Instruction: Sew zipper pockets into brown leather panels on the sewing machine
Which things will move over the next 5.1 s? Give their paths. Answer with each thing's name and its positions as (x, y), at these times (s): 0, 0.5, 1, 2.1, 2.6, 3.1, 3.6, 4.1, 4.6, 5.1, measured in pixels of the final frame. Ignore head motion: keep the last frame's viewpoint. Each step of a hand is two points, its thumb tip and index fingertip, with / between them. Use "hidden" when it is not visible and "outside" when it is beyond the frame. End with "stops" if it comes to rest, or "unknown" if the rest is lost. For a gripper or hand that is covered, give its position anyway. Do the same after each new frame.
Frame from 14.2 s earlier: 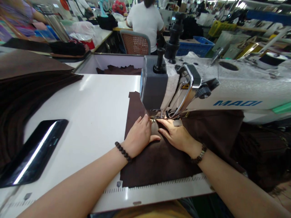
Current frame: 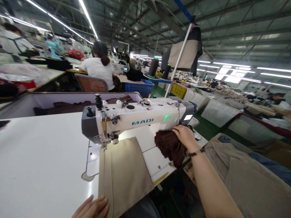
beige pocket lining: hidden hidden (126, 172) (123, 171) (126, 187) (125, 189) (124, 189) (129, 180) (129, 175) (125, 172)
brown zipper: hidden (169, 125) (108, 182) (105, 183) (107, 201) (106, 203) (106, 201) (112, 194) (114, 185) (110, 182)
right hand: (174, 130)/(173, 130) (174, 126)/(173, 128) (113, 183)/(105, 187) (110, 176)/(104, 171) (111, 182)/(105, 171) (110, 181)/(104, 171) (110, 181)/(104, 169) (111, 178)/(106, 165) (110, 170)/(105, 158) (110, 170)/(106, 159)

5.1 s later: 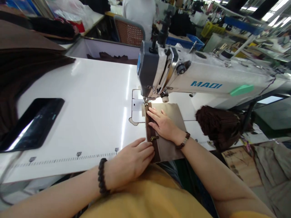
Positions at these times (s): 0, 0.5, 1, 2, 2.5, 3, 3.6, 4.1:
beige pocket lining: (166, 130) (167, 131) (168, 131) (169, 130) (165, 118) (167, 117) (169, 129) (170, 129)
brown zipper: (151, 132) (152, 133) (151, 134) (153, 136) (149, 127) (149, 125) (149, 118) (149, 118)
brown leather panel with slot: (23, 38) (23, 38) (23, 38) (23, 38) outside hidden (92, 125) (93, 126)
left hand: (151, 157)/(155, 154) (155, 164)/(158, 162) (154, 164)/(158, 162) (95, 136)/(104, 134) outside unknown

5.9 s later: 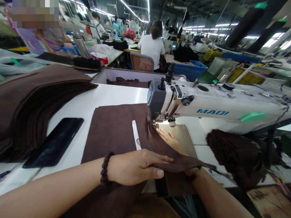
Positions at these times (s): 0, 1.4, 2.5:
beige pocket lining: (180, 151) (178, 145) (177, 155)
brown zipper: (161, 185) (159, 171) (160, 168)
brown leather panel with slot: (123, 145) (115, 124) (122, 119)
left hand: (168, 172)/(179, 166) (148, 147)/(162, 145) (150, 140)/(155, 150)
right hand: (156, 147)/(157, 140) (161, 146)/(152, 136) (161, 145)/(155, 133)

